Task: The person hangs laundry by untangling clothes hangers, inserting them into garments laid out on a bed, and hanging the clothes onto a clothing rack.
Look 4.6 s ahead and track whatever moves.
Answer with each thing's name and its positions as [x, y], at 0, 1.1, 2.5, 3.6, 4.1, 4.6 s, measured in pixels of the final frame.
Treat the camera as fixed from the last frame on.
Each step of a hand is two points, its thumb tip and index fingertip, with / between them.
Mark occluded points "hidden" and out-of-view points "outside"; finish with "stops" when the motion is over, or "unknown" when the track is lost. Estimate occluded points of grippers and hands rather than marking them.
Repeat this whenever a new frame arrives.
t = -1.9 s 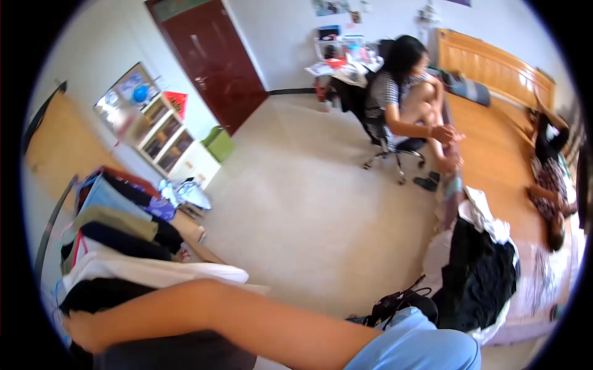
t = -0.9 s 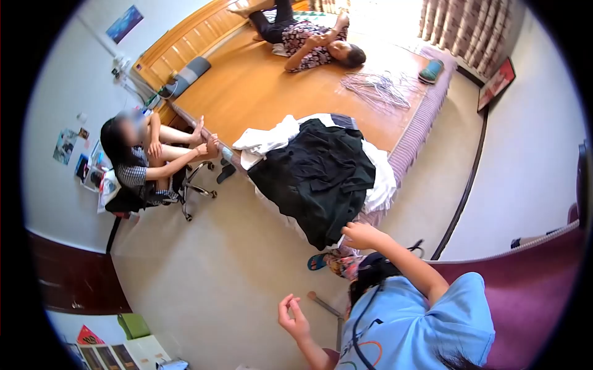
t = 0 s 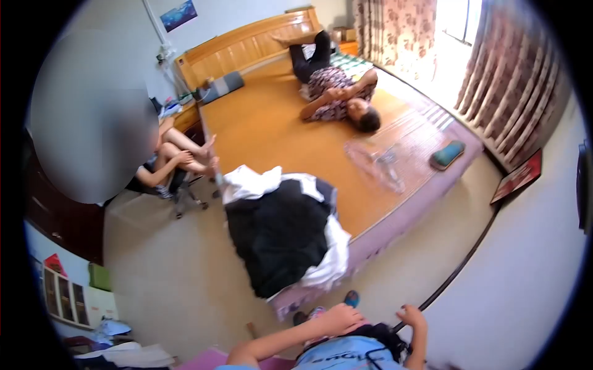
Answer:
pale pink wire hanger: hidden [408, 144] [416, 127] [396, 242] [342, 272] [274, 280]
left hand: [359, 328]/[360, 321] [437, 187]/[436, 183] [444, 166]/[438, 167] [410, 239]/[399, 254] [350, 265]/[353, 254] [285, 279]/[289, 271]
right hand: [394, 314]/[400, 309] [443, 187]/[444, 186] [438, 156]/[439, 150] [416, 214]/[407, 204] [375, 255]/[362, 253] [302, 271]/[293, 273]

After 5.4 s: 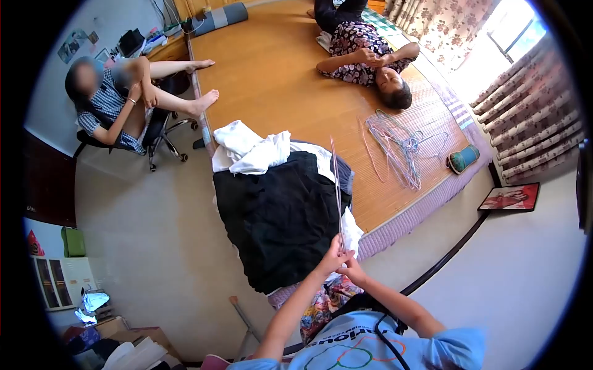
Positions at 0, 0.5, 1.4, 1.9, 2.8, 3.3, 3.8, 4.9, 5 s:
pale pink wire hanger: [336, 196] [359, 233] [341, 240] [332, 249] [311, 232] [315, 239] [339, 263] [389, 253] [386, 260]
black garment with white print: [278, 222] [278, 222] [279, 222] [288, 228] [290, 228] [288, 230] [297, 245] [318, 209] [306, 190]
left hand: [354, 252]/[343, 233] [309, 247]/[299, 239] [298, 253]/[293, 250] [327, 298]/[320, 299] [273, 186]/[273, 187] [263, 190]/[262, 190] [262, 228]/[261, 227] [380, 294]/[378, 291] [383, 320]/[378, 315]
right hand: [335, 271]/[335, 251] [357, 274]/[357, 268] [350, 292]/[350, 281] [347, 295]/[347, 289] [335, 284]/[332, 276] [354, 304]/[347, 292] [397, 302]/[388, 296] [383, 277]/[376, 267] [390, 280]/[386, 270]

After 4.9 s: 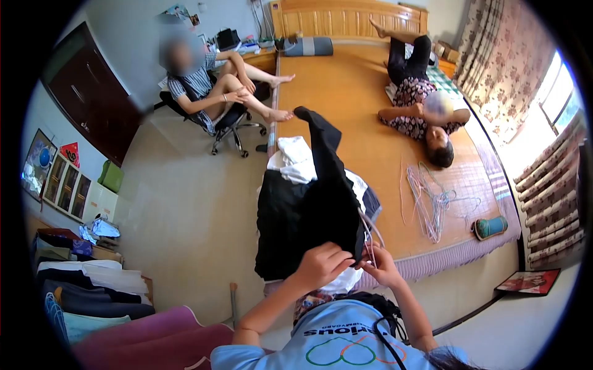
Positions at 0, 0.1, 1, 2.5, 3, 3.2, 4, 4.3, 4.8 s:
pale pink wire hanger: [369, 236] [366, 245] [361, 237] [301, 282] [280, 286] [275, 288] [224, 337] [202, 343] [207, 333]
black garment with white print: [331, 194] [327, 179] [328, 255] [314, 276] [302, 272] [295, 275] [244, 317] [215, 312] [217, 329]
left hand: [349, 261]/[348, 255] [337, 255]/[331, 236] [325, 243]/[312, 237] [278, 294]/[271, 291] [281, 289]/[277, 287] [283, 293]/[278, 293] [228, 358]/[229, 358] [204, 362]/[207, 358] [205, 342]/[201, 338]
right hand: [361, 264]/[359, 254] [366, 265]/[364, 254] [347, 281]/[340, 263] [379, 240]/[373, 235] [307, 276]/[298, 271] [290, 282]/[281, 276] [238, 242]/[231, 242] [219, 260]/[214, 256] [235, 302]/[223, 301]

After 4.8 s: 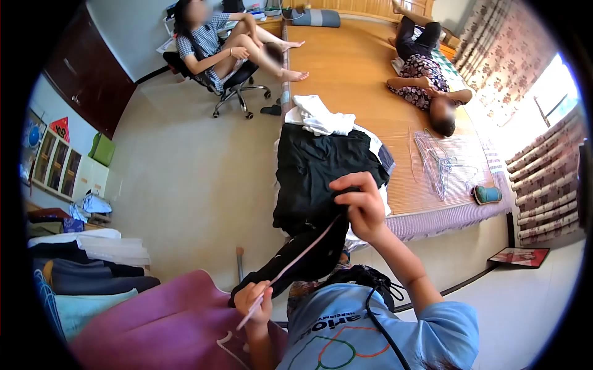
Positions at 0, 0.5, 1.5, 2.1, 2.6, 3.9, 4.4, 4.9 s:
pale pink wire hanger: [292, 265] [341, 230] [174, 231] [110, 183] [87, 164] [63, 212] [78, 170] [109, 135]
black garment with white print: [308, 254] [339, 223] [222, 255] [154, 201] [120, 187] [85, 220] [102, 181] [122, 177]
left hand: [274, 287]/[266, 283] [339, 242]/[333, 245] [169, 254]/[162, 250] [112, 240]/[112, 244] [87, 223]/[92, 233] [70, 203]/[72, 203] [79, 150]/[81, 144] [107, 122]/[111, 118]
right hand: [343, 204]/[338, 199] [348, 237]/[343, 229] [185, 216]/[185, 212] [114, 169]/[114, 164] [88, 152]/[86, 150] [58, 209]/[56, 212] [73, 210]/[70, 210] [87, 199]/[93, 199]

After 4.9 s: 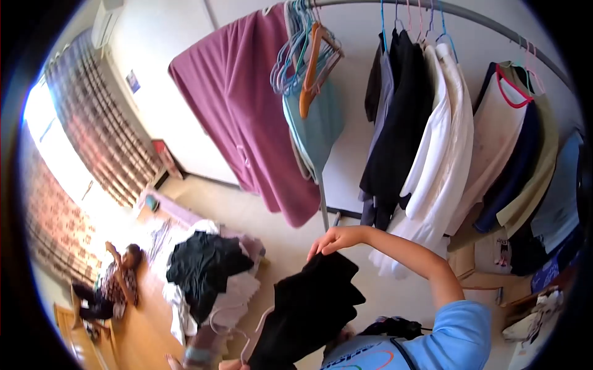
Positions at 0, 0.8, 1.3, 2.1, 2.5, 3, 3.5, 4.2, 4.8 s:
pale pink wire hanger: [248, 335] [228, 268] [251, 237] [351, 22] [352, 5] hidden hidden hidden hidden
black garment with white print: [306, 310] [278, 239] [305, 231] [373, 123] [386, 104] [393, 92] [311, 138] stops
left hand: [249, 364]/[245, 369] [230, 299]/[223, 310] [247, 275]/[236, 287] [366, 31]/[366, 43] [370, 25]/[369, 26] [374, 57]/[352, 35] [242, 276]/[239, 276] [211, 208]/[210, 212] [132, 179]/[130, 179]
right hand: [322, 254]/[319, 258] [322, 175]/[319, 172] [338, 159]/[331, 156] [367, 202]/[362, 198] [355, 231]/[351, 227] [344, 232]/[340, 229] [263, 223]/[262, 220] [213, 172]/[213, 171] [172, 179]/[173, 179]

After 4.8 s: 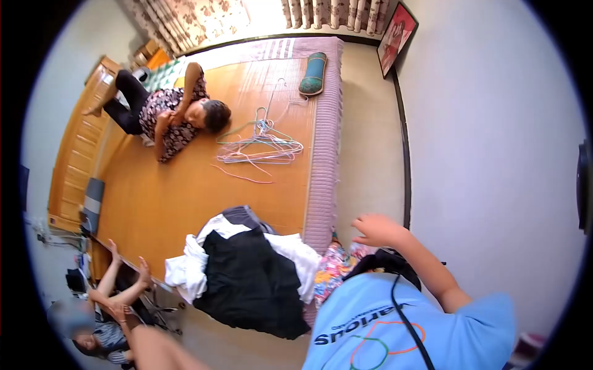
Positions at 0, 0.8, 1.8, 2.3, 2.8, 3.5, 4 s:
salmon pink wire hanger: [246, 173] [246, 173] [243, 195] [241, 211] [245, 169] [279, 165] [268, 163]
lilac wire hanger: hidden hidden [236, 157] [238, 195] [253, 190] [252, 165] [242, 151]
left hand: [202, 330]/[192, 331] [266, 289]/[255, 291] unknown
right hand: [355, 241]/[358, 228] [288, 156]/[280, 155] unknown

